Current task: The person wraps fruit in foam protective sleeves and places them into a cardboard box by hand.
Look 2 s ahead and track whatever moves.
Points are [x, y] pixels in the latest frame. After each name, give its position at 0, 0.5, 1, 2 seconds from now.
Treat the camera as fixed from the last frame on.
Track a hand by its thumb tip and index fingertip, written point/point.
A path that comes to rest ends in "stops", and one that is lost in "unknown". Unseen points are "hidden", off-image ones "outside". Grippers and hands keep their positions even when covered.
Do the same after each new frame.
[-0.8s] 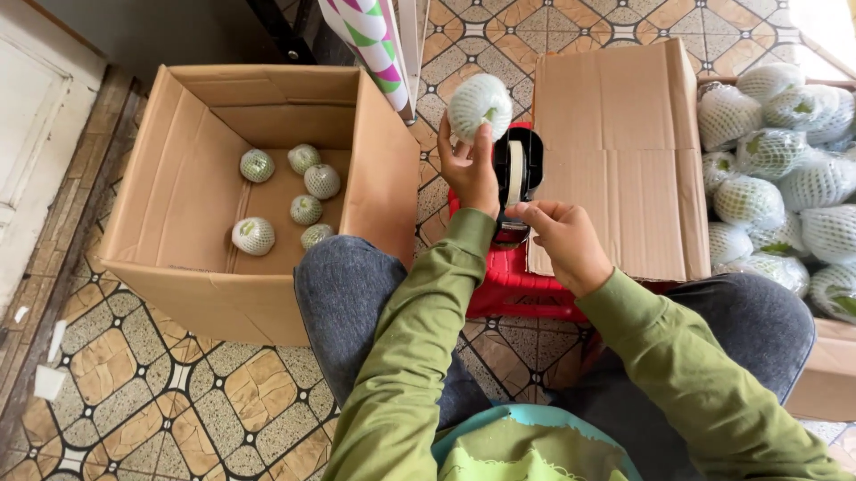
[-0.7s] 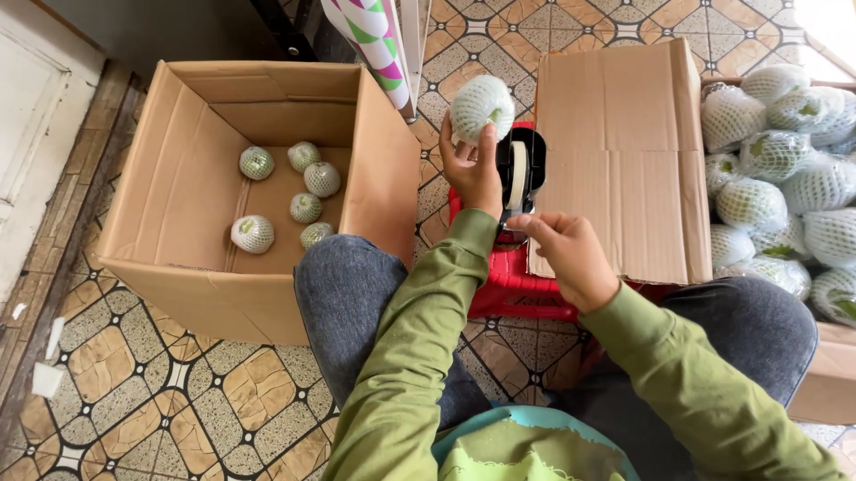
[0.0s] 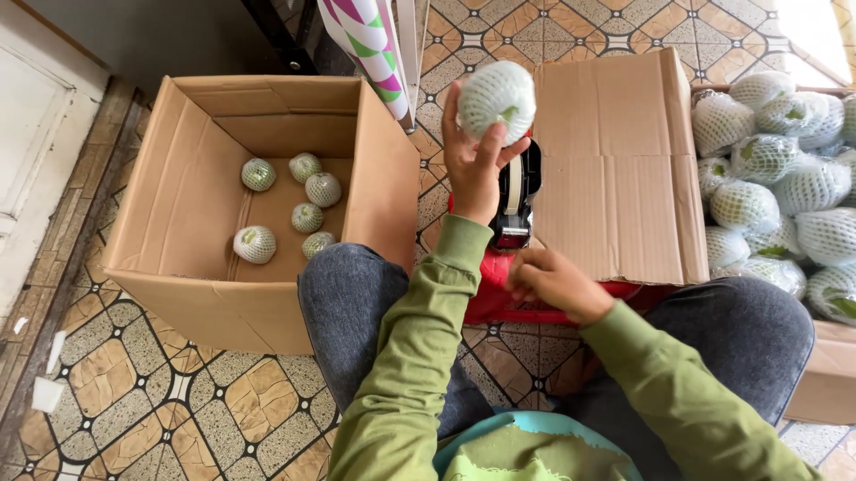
green fruit in white foam net sleeve: [496, 103] [543, 116] [556, 121] [556, 126]
strip of clear tape: [514, 259] [557, 141] [563, 142] [578, 161]
left hand: [499, 126]/[459, 85] [548, 148]/[504, 89] [557, 148]/[518, 92] [542, 143]/[512, 94]
right hand: [516, 263]/[511, 274] [563, 141]/[564, 156] [566, 145]/[576, 163] [582, 164]/[606, 165]

